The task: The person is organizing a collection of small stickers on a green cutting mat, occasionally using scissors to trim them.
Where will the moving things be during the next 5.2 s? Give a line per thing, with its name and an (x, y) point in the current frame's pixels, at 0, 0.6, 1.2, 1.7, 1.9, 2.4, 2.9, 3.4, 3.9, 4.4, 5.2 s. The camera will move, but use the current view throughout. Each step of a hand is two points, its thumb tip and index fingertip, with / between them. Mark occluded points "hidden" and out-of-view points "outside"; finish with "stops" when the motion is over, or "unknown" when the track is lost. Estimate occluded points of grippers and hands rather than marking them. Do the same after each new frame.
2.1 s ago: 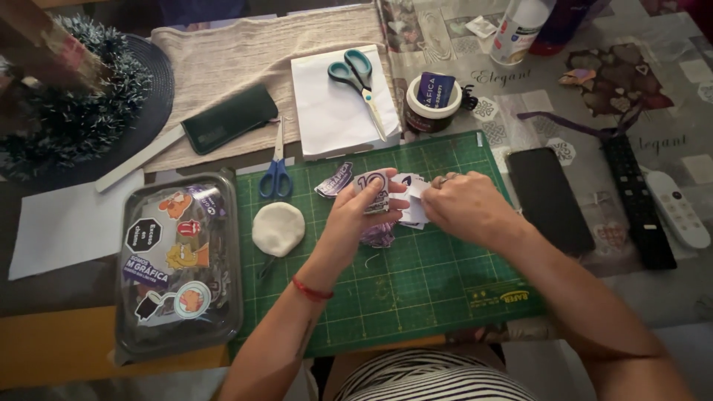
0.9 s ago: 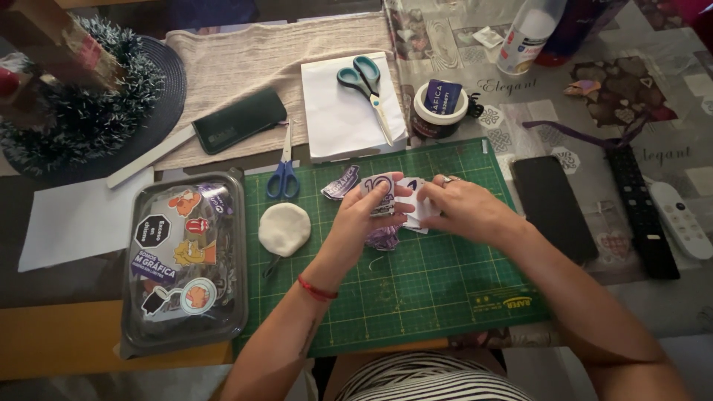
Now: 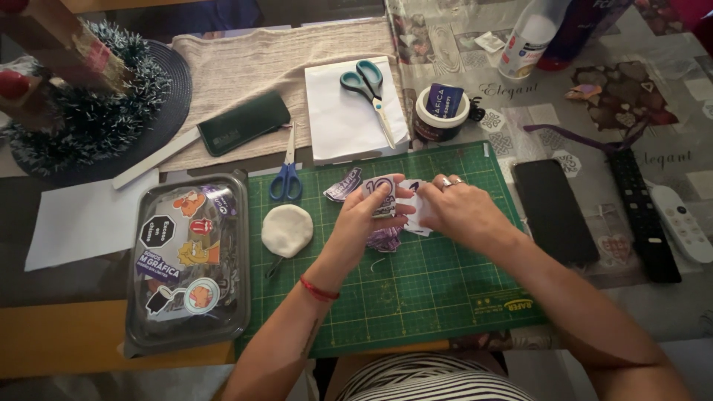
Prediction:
purple and white logo sticker: hidden (436, 185) (413, 192) (412, 183) (418, 187) (401, 191) (397, 195) (409, 195) (412, 197) (413, 198) (403, 192)
left hand: (387, 184)/(402, 176) (386, 185)/(402, 178) (401, 196)/(402, 179) (401, 194)/(400, 178) (382, 180)/(402, 181) (407, 198)/(408, 195) (407, 199)/(405, 197) (391, 185)/(402, 187) (395, 184)/(406, 190) (409, 199)/(412, 192) (393, 184)/(402, 189)
right hand: (423, 222)/(422, 191) (432, 196)/(439, 190) (425, 192)/(406, 188) (423, 188)/(418, 185) (429, 179)/(423, 177) (419, 187)/(413, 177) (415, 195)/(411, 183) (419, 194)/(422, 192) (418, 195)/(422, 193) (421, 196)/(416, 181) (421, 198)/(418, 195)

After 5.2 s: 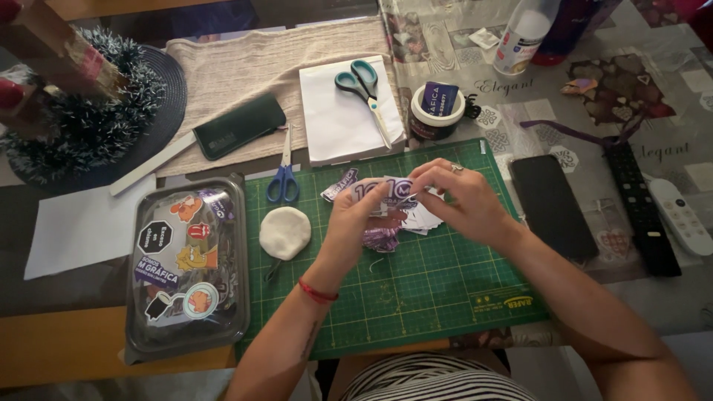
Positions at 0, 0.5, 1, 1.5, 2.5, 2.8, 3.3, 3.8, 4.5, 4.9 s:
stack of purple and white logo stickers: (371, 196) (393, 213) (400, 216) (380, 201) (382, 201) (383, 202) (382, 204) (390, 198) (372, 198) (371, 200)
purple and white logo sticker: (399, 192) (396, 208) (402, 212) hidden hidden hidden hidden hidden hidden hidden
purple and white logo sticker: hidden hidden hidden hidden (431, 178) (423, 185) (404, 179) (397, 193) hidden hidden
left hand: (389, 184)/(398, 188) (375, 179)/(416, 204) (394, 183)/(424, 199) (374, 180)/(398, 183) (379, 181)/(402, 183) (380, 181)/(403, 187) (385, 187)/(402, 185) (397, 187)/(408, 180) (381, 184)/(384, 176) (370, 177)/(385, 174)
right hand: (417, 197)/(415, 194) (405, 206)/(402, 203) (401, 203)/(399, 194) (422, 212)/(431, 196) (438, 165)/(440, 168) (432, 174)/(425, 177) (412, 191)/(411, 194) (392, 222)/(398, 224) (430, 227)/(429, 209) (427, 228)/(420, 197)

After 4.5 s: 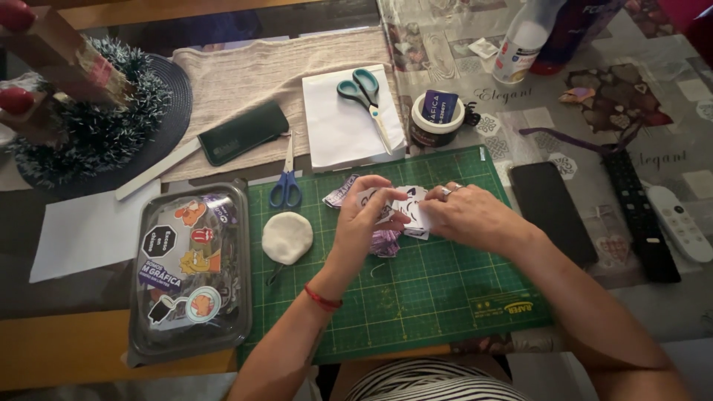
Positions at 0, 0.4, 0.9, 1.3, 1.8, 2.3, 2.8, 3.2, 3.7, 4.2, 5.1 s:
purple and white logo sticker: hidden (419, 217) (419, 217) (429, 216) (424, 200) (414, 198) (414, 198) (414, 202) (410, 203) (406, 199) (425, 189)
left hand: (384, 190)/(387, 182) (373, 183)/(388, 180) (377, 187)/(390, 179) (379, 186)/(394, 182) (385, 188)/(396, 184) (401, 199)/(402, 193) (401, 200)/(400, 198) (398, 196)/(400, 197) (392, 193)/(397, 196) (387, 189)/(392, 193) (393, 191)/(408, 202)
right hand: (432, 233)/(431, 215) (429, 234)/(422, 203) (429, 236)/(426, 208) (446, 226)/(433, 219) (434, 197)/(435, 198) (426, 197)/(417, 193) (417, 205)/(423, 181) (421, 199)/(427, 192) (419, 199)/(421, 193) (428, 192)/(424, 188) (433, 180)/(431, 179)

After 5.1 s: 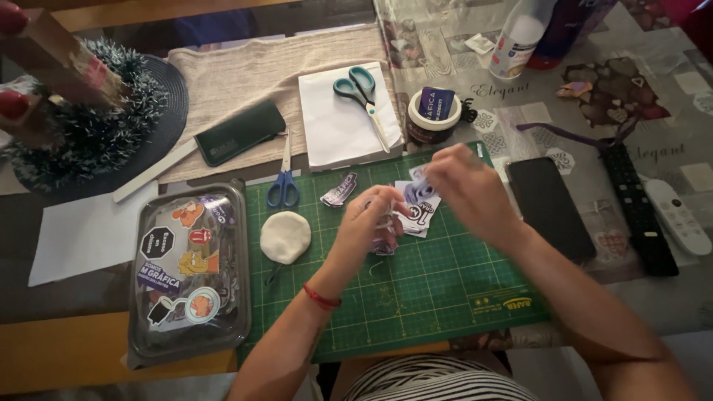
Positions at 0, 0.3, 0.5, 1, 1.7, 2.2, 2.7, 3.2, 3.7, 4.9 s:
stack of purple and white logo stickers: (381, 211) (396, 227) (401, 230) (389, 210) (394, 222) (387, 210) (388, 208) (389, 213) (393, 214) (371, 200)
purple and white logo sticker: (421, 187) (402, 216) (403, 215) (430, 178) (406, 208) (397, 203) hidden hidden hidden hidden
left hand: (390, 189)/(404, 200) (386, 193)/(421, 217) (398, 198)/(427, 221) (378, 183)/(415, 194) (377, 187)/(417, 213) (370, 190)/(409, 195) (400, 196)/(413, 203) (412, 206)/(417, 209) (410, 214)/(416, 216) (383, 190)/(398, 189)
right hand: (429, 178)/(427, 177) (399, 211)/(401, 211) (401, 209)/(404, 194) (435, 178)/(439, 162) (399, 214)/(400, 203) (392, 221)/(391, 193) (395, 226)/(392, 182) (389, 234)/(386, 191) (389, 237)/(394, 191) (421, 221)/(425, 198)

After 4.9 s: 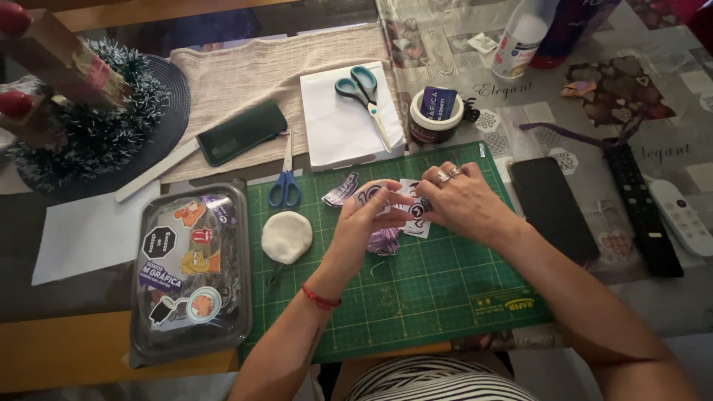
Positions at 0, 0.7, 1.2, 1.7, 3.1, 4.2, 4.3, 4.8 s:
blue-handled scissors: (286, 178) (286, 178) (286, 178) (286, 178) hidden (437, 166) (435, 174) (418, 187)
stack of purple and white logo stickers: (373, 198) (365, 192) (368, 201) (346, 214) (346, 192) (332, 162) (328, 163) (350, 170)
logo sticker with wide white margin: hidden (421, 188) (415, 198) (398, 232) (382, 179) (370, 139) (363, 138) (385, 142)
left hand: (385, 188)/(400, 187) (383, 187)/(393, 190) (398, 199)/(399, 197) (378, 217)/(381, 210) (372, 183)/(374, 182) (356, 147)/(358, 157) (349, 147)/(352, 158) (374, 157)/(378, 168)
right hand: (423, 219)/(427, 197) (431, 184)/(429, 183) (411, 145)/(406, 153) (247, 175)/(263, 156) (397, 152)/(388, 137) (434, 195)/(426, 182) (426, 204)/(419, 196) (406, 225)/(412, 211)

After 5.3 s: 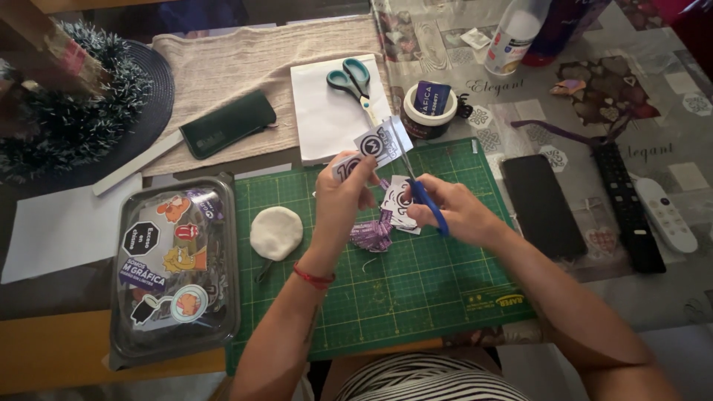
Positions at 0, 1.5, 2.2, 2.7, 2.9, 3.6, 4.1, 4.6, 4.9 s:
blue-handled scissors: (413, 182) (413, 177) (468, 182) (466, 181) (483, 179) stops
stack of purple and white logo stickers: (346, 167) (348, 166) (348, 163) (360, 170) (365, 175) (394, 184) (391, 191) (400, 197) (353, 170)
logo sticker with wide white margin: (382, 141) (380, 147) (377, 153) (399, 167) (404, 169) (416, 178) hidden hidden hidden
left hand: (373, 159)/(376, 166) (372, 161)/(376, 169) (367, 163)/(364, 158) (386, 172)/(387, 169) (392, 174)/(397, 173) (419, 187)/(420, 172) (408, 174)/(428, 174) (423, 190)/(429, 198) (372, 156)/(388, 162)
right hand: (399, 214)/(403, 206) (395, 203)/(406, 206) (457, 211)/(476, 190) (477, 204)/(477, 175) (474, 173)/(476, 163) (421, 191)/(421, 190) (414, 201)/(427, 176) (398, 216)/(406, 173) (431, 178)/(433, 163)

